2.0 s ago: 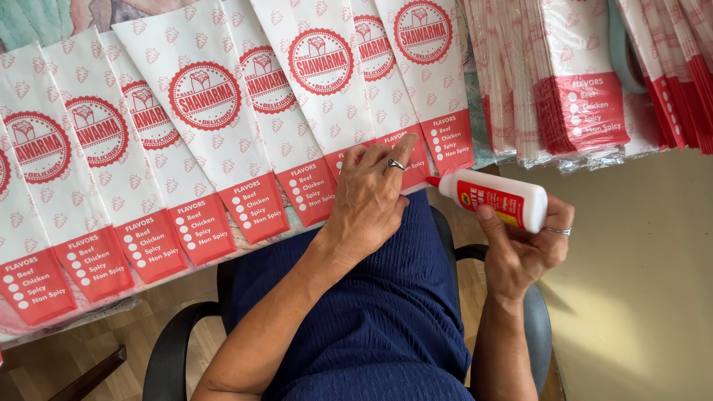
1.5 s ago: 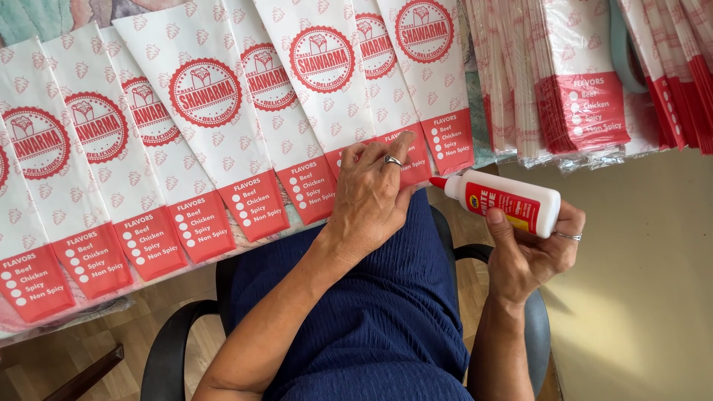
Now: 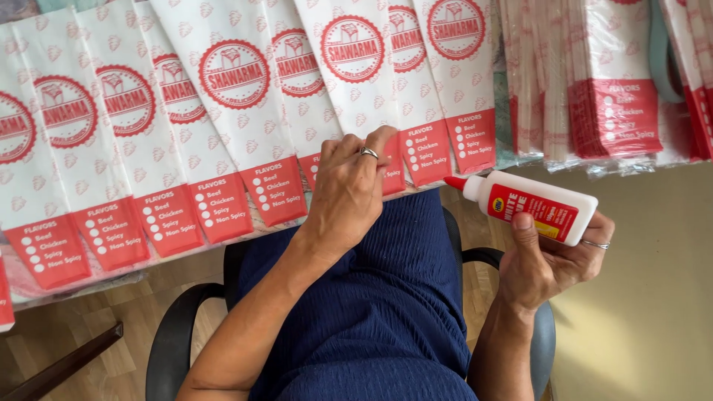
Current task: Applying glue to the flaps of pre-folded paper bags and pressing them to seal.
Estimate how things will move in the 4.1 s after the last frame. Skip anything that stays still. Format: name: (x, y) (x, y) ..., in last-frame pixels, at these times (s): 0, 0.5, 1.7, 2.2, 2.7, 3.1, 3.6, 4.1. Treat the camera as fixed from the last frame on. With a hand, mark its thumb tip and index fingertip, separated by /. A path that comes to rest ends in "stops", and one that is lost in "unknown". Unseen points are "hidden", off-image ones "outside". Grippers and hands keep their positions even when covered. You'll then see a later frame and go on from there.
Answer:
white glue bottle with red label and nozzle: (531, 207) (447, 207) (441, 206) (439, 205) (471, 210) (412, 210) (413, 210) (432, 211)
left hand: (379, 161)/(392, 129) (372, 205)/(384, 142) (373, 182)/(377, 139) (367, 179)/(377, 137) (331, 181)/(331, 139) (331, 216)/(322, 151) (330, 222)/(324, 154) (332, 203)/(314, 153)
right hand: (521, 213)/(565, 215) (438, 217)/(479, 202) (433, 214)/(472, 200) (428, 210)/(468, 197) (465, 218)/(510, 211) (405, 221)/(444, 198) (404, 217)/(443, 198) (426, 222)/(469, 205)

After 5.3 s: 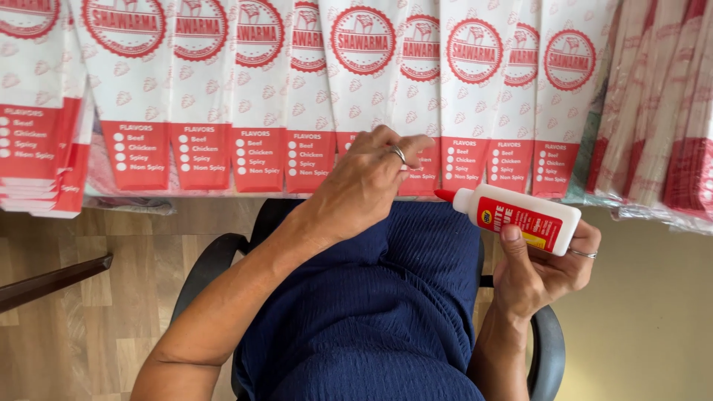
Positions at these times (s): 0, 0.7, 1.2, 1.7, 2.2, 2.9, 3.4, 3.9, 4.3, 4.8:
white glue bottle with red label and nozzle: (517, 217) (408, 199) (411, 199) (435, 199) (444, 198) (442, 200) (351, 191) (361, 189) (404, 192) (373, 191)
left hand: (402, 168)/(429, 144) (347, 201)/(368, 141) (350, 203)/(366, 144) (355, 183)/(365, 136) (337, 175)/(363, 138) (292, 164)/(308, 131) (287, 204)/(301, 145) (291, 204)/(300, 143) (298, 192)/(294, 136) (286, 183)/(295, 138)
right hand: (510, 227)/(555, 224) (405, 214)/(441, 195) (410, 216)/(446, 194) (431, 211)/(468, 190) (438, 207)/(476, 190) (436, 211)/(483, 206) (356, 210)/(383, 184) (358, 207)/(391, 180) (398, 203)/(438, 184) (367, 204)/(402, 182)

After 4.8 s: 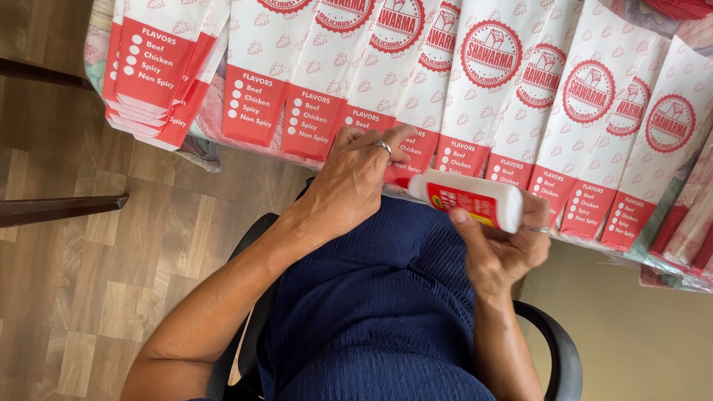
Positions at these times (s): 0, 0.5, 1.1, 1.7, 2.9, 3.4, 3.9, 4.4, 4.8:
white glue bottle with red label and nozzle: (466, 199) (462, 197) (447, 183) (445, 181) (444, 182) (434, 178) (409, 161) (369, 152) (347, 141)
left hand: (379, 171)/(412, 130) (380, 169)/(418, 129) (342, 171)/(364, 109) (324, 180)/(357, 111) (321, 167)/(362, 111) (326, 160)/(363, 105) (295, 150)/(300, 89) (271, 172)/(290, 90) (275, 170)/(287, 89)
right hand: (456, 210)/(499, 197) (452, 207)/(497, 196) (439, 194)/(482, 186) (437, 190)/(481, 177) (438, 192)/(473, 182) (428, 187)/(472, 166) (407, 173)/(453, 166) (363, 164)/(404, 136) (340, 150)/(374, 126)

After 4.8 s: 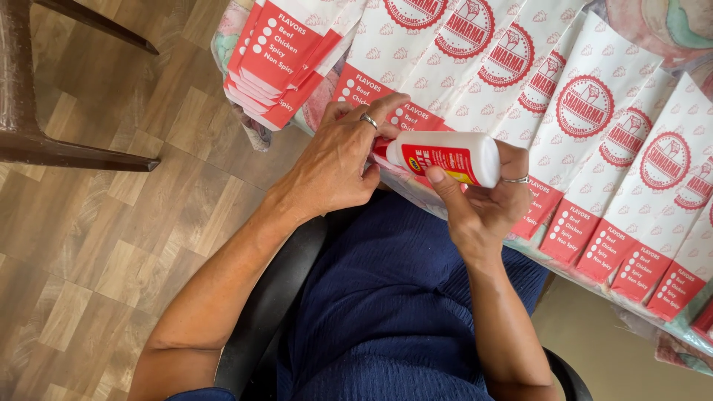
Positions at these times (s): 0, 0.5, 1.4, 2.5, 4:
white glue bottle with red label and nozzle: (443, 158) (480, 179) (468, 180) (404, 129) (423, 145)
left hand: (366, 170)/(405, 99) (373, 161)/(403, 103) (358, 152)/(406, 102) (314, 150)/(333, 68) (318, 125)/(329, 62)
right hand: (435, 166)/(475, 150) (471, 186)/(518, 181) (461, 188)/(508, 176) (396, 139)/(437, 113) (413, 152)/(457, 136)

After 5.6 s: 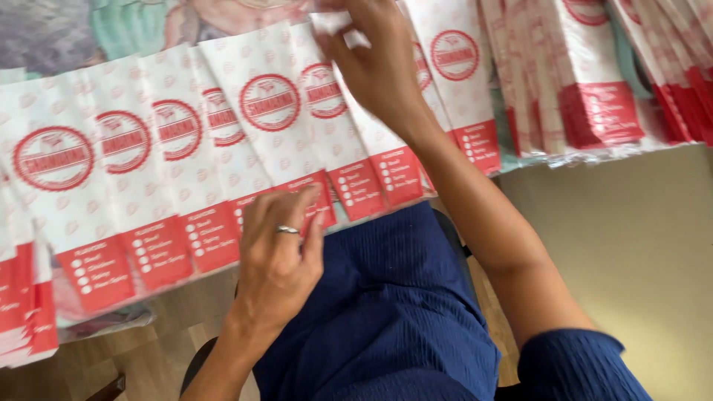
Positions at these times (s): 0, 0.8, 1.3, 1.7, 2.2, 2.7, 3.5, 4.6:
left hand: (321, 209)/(316, 188) (484, 172)/(495, 165) (485, 178)/(485, 173) (487, 176)/(487, 169) (486, 176)/(487, 173) (485, 176)/(482, 179) (481, 174)/(483, 164) (477, 180)/(491, 158)
right hand: (327, 31)/(321, 11) (512, 170)/(510, 166) (512, 168)/(509, 167) (509, 172)/(512, 165) (512, 170)/(511, 170) (513, 169)/(508, 169) (506, 162)/(515, 160) (524, 162)/(514, 161)

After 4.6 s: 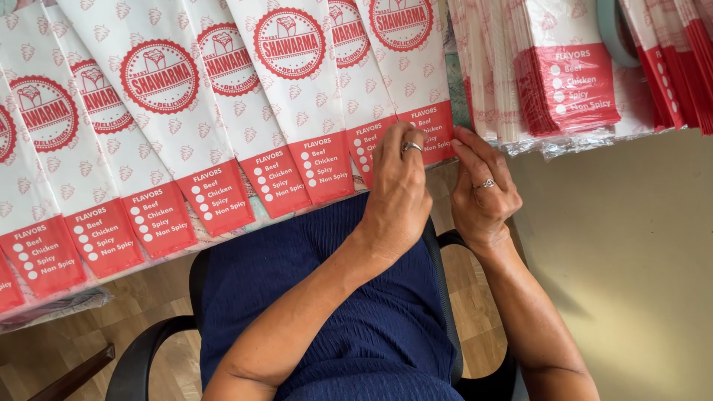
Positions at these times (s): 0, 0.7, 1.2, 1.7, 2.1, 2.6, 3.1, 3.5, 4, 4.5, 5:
left hand: (415, 165)/(426, 140) (369, 186)/(367, 184) (371, 174)/(364, 181) (367, 179)/(363, 169) (389, 175)/(367, 167) (352, 196)/(350, 176) (324, 200)/(319, 193) (318, 190)/(310, 193) (317, 189)/(301, 179) (327, 186)/(309, 180) (276, 216)/(265, 202)
right hand: (463, 146)/(451, 145) (399, 170)/(393, 172) (395, 162)/(400, 163) (373, 167)/(394, 151) (392, 160)/(399, 152) (392, 170)/(382, 162) (346, 188)/(342, 195) (342, 184)/(347, 185) (323, 179)/(337, 166) (339, 177)/(340, 163) (301, 201)/(297, 192)

